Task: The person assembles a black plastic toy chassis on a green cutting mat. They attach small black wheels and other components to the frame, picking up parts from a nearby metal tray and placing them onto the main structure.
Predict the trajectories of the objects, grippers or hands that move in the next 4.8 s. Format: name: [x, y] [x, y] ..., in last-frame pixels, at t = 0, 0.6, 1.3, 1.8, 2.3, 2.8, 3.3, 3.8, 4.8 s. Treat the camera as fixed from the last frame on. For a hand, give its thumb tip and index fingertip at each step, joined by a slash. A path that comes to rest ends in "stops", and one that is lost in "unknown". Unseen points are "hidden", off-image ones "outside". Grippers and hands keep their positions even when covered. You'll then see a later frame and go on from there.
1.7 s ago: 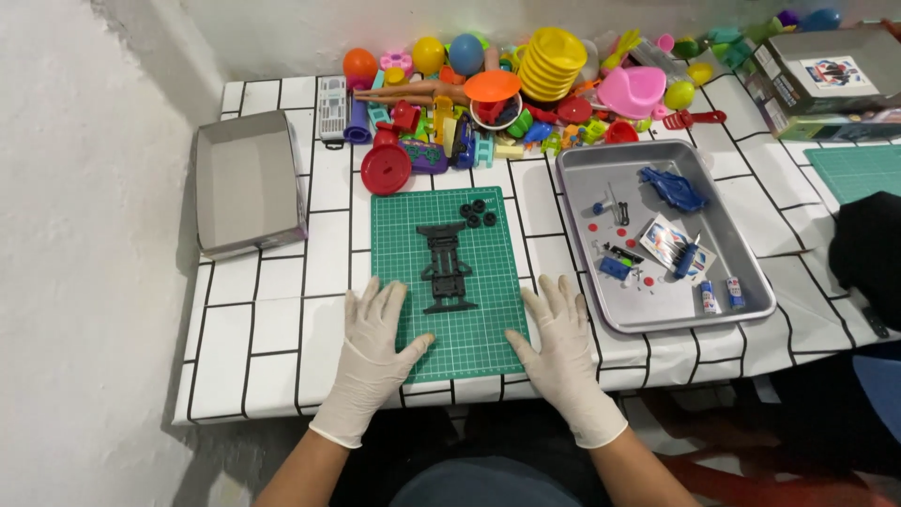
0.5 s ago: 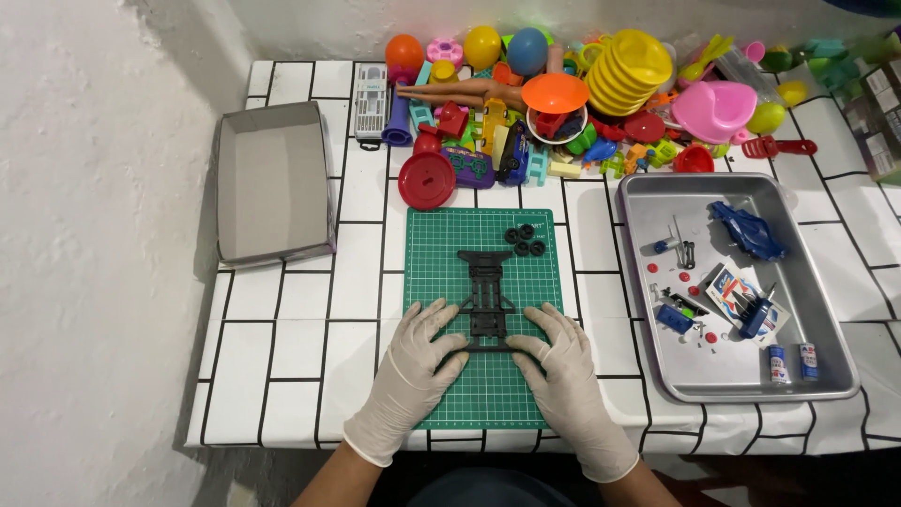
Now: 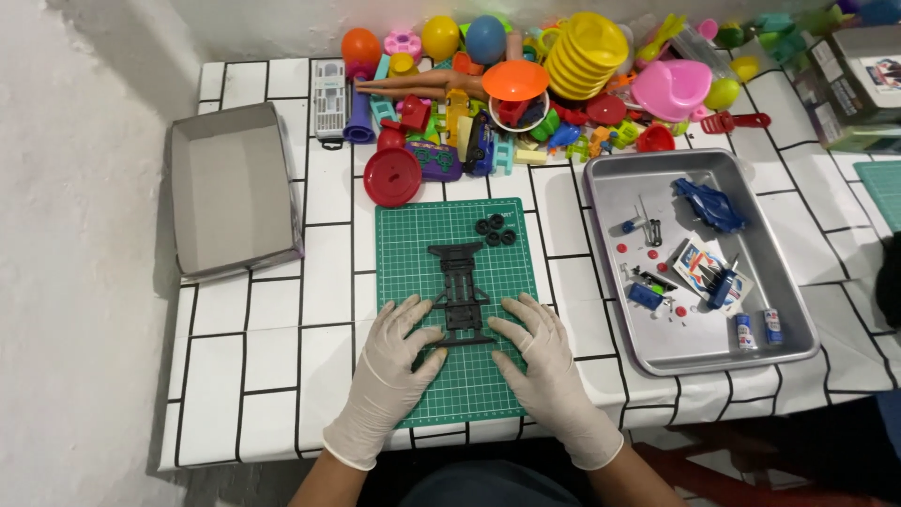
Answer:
small black slotted bracket: [653, 232] [656, 228] [494, 277] [456, 274] [457, 276] [459, 278] [465, 277] [467, 277] hidden
left hand: [444, 348]/[440, 337] [445, 347]/[443, 336] [444, 350]/[441, 329] [455, 343]/[467, 320] [454, 344]/[466, 324] [459, 347]/[460, 329] [456, 347]/[452, 332] [457, 348]/[452, 330] [450, 364]/[439, 306]
right hand: [495, 351]/[492, 320] [661, 234]/[669, 244] [504, 288]/[500, 272] [465, 282]/[460, 270] [469, 283]/[463, 272] [471, 287]/[467, 282] [477, 279]/[475, 272] [476, 280]/[479, 275] [490, 363]/[494, 304]

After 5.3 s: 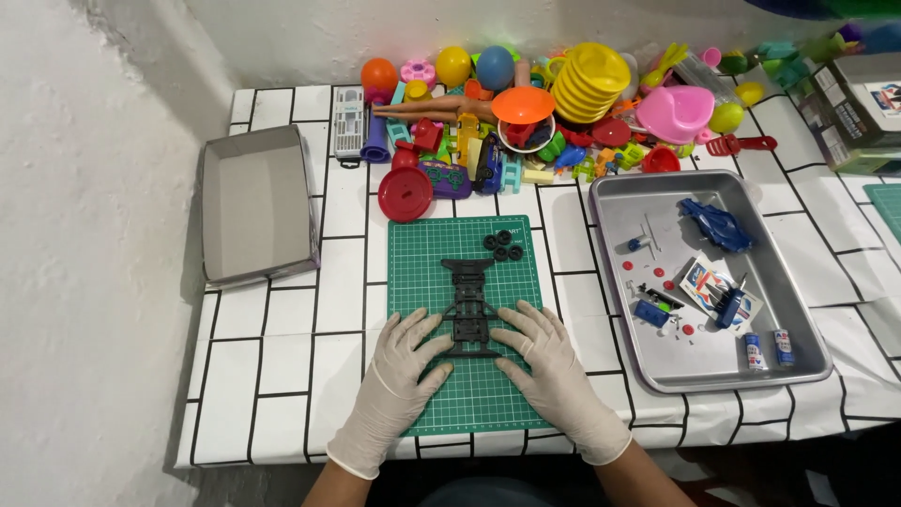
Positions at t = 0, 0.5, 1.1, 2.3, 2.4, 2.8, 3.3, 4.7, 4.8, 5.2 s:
left hand: [450, 364]/[450, 343] [448, 361]/[450, 346] [446, 362]/[449, 345] [444, 364]/[447, 345] [444, 364]/[447, 343] [446, 366]/[447, 345] [453, 364]/[448, 338] [401, 416]/[382, 314] [398, 423]/[372, 314] [386, 401]/[428, 331]
right hand: [497, 361]/[491, 332] [496, 362]/[493, 331] [495, 361]/[489, 331] [493, 361]/[487, 335] [494, 362]/[488, 335] [495, 361]/[489, 336] [493, 361]/[489, 334] [694, 315]/[689, 294] [694, 308]/[685, 290] [674, 297]/[667, 295]

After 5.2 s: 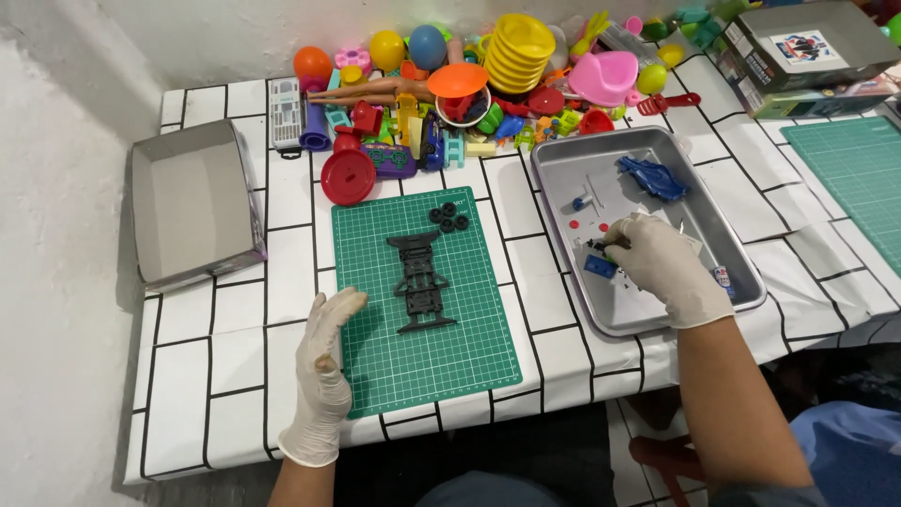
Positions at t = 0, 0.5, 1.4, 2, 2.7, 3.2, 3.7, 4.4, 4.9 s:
left hand: [316, 367]/[366, 301] [318, 356]/[368, 309] [401, 244]/[400, 229] [400, 244]/[399, 239] [392, 242]/[391, 239] [387, 249]/[395, 233] [392, 254]/[401, 247] stops
right hand: [612, 247]/[607, 248] [573, 235]/[587, 246] [405, 240]/[402, 229] [398, 247]/[397, 238] [407, 246]/[406, 237] [418, 254]/[420, 251] stops

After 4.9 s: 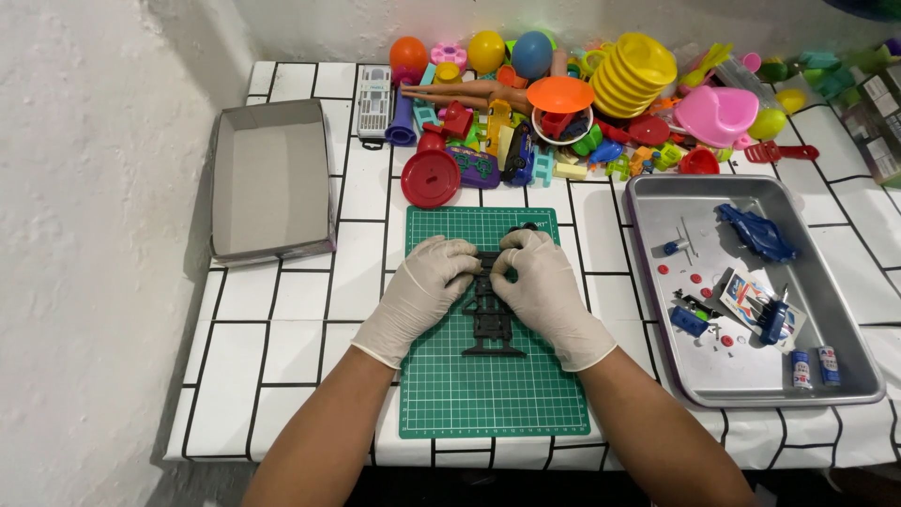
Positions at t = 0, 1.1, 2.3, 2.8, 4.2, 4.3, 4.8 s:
oblong black plastic cover: [697, 304] [697, 304] [697, 304] [697, 304] [525, 237] [510, 238] [493, 256]
left hand: [475, 275]/[481, 272] [482, 280]/[485, 271] [480, 281]/[488, 262] [472, 283]/[445, 198] [475, 255]/[476, 226] [477, 253]/[480, 226] [487, 262]/[490, 251]
right hand: [494, 276]/[501, 278] [500, 275]/[498, 269] [518, 256]/[510, 236] [521, 268]/[567, 209] [526, 246]/[524, 220] [510, 250]/[508, 226] [494, 266]/[490, 245]

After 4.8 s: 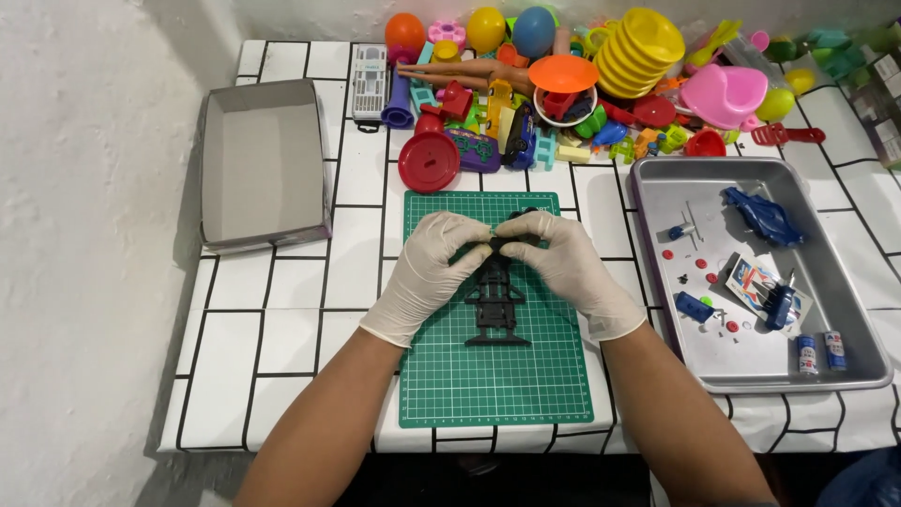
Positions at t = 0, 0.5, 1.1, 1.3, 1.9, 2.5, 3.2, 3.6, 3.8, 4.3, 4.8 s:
oblong black plastic cover: [497, 241] [495, 234] [446, 226] [442, 239] [450, 249] hidden hidden hidden hidden hidden hidden
tiny black plastic piece: [683, 277] [683, 277] [683, 277] [683, 277] hidden hidden [514, 253] [507, 260] hidden hidden hidden
left hand: [491, 247]/[494, 236] [471, 229]/[476, 224] [430, 221]/[432, 217] [426, 229]/[426, 230] [442, 234]/[434, 216] [493, 294]/[483, 220] [491, 300]/[487, 211] [494, 301]/[494, 211] [493, 299]/[496, 209] stops
right hand: [497, 252]/[493, 230] [522, 233]/[515, 219] [644, 247]/[642, 234] [699, 276]/[691, 270] [687, 281]/[685, 274] [694, 282]/[692, 289] [521, 256]/[513, 242] [514, 266]/[513, 257] [516, 265]/[516, 259] [513, 260]/[513, 256] [513, 257]/[515, 257]

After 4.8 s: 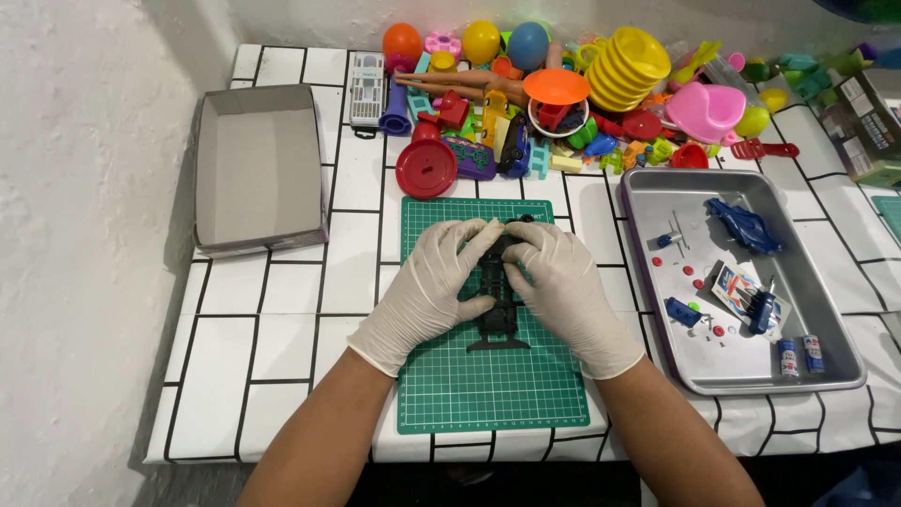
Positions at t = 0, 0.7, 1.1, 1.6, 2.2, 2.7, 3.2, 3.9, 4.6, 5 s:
oblong black plastic cover: hidden hidden hidden hidden hidden [440, 252] [464, 249] [500, 253] [491, 254] [490, 254]
left hand: [494, 303]/[501, 215] [495, 304]/[504, 216] [495, 305]/[505, 216] [492, 307]/[499, 219] [489, 304]/[490, 224] [434, 257]/[437, 244] [456, 254]/[464, 242] [482, 262]/[491, 250] [477, 261]/[482, 258] [477, 264]/[481, 260]
right hand: [510, 262]/[512, 262] [507, 264]/[509, 263] [507, 262]/[508, 263] [520, 260]/[508, 252] [519, 269]/[505, 264] [535, 261]/[516, 252] [527, 255]/[513, 244] [513, 263]/[513, 250] [504, 263]/[502, 254] [506, 267]/[502, 257]

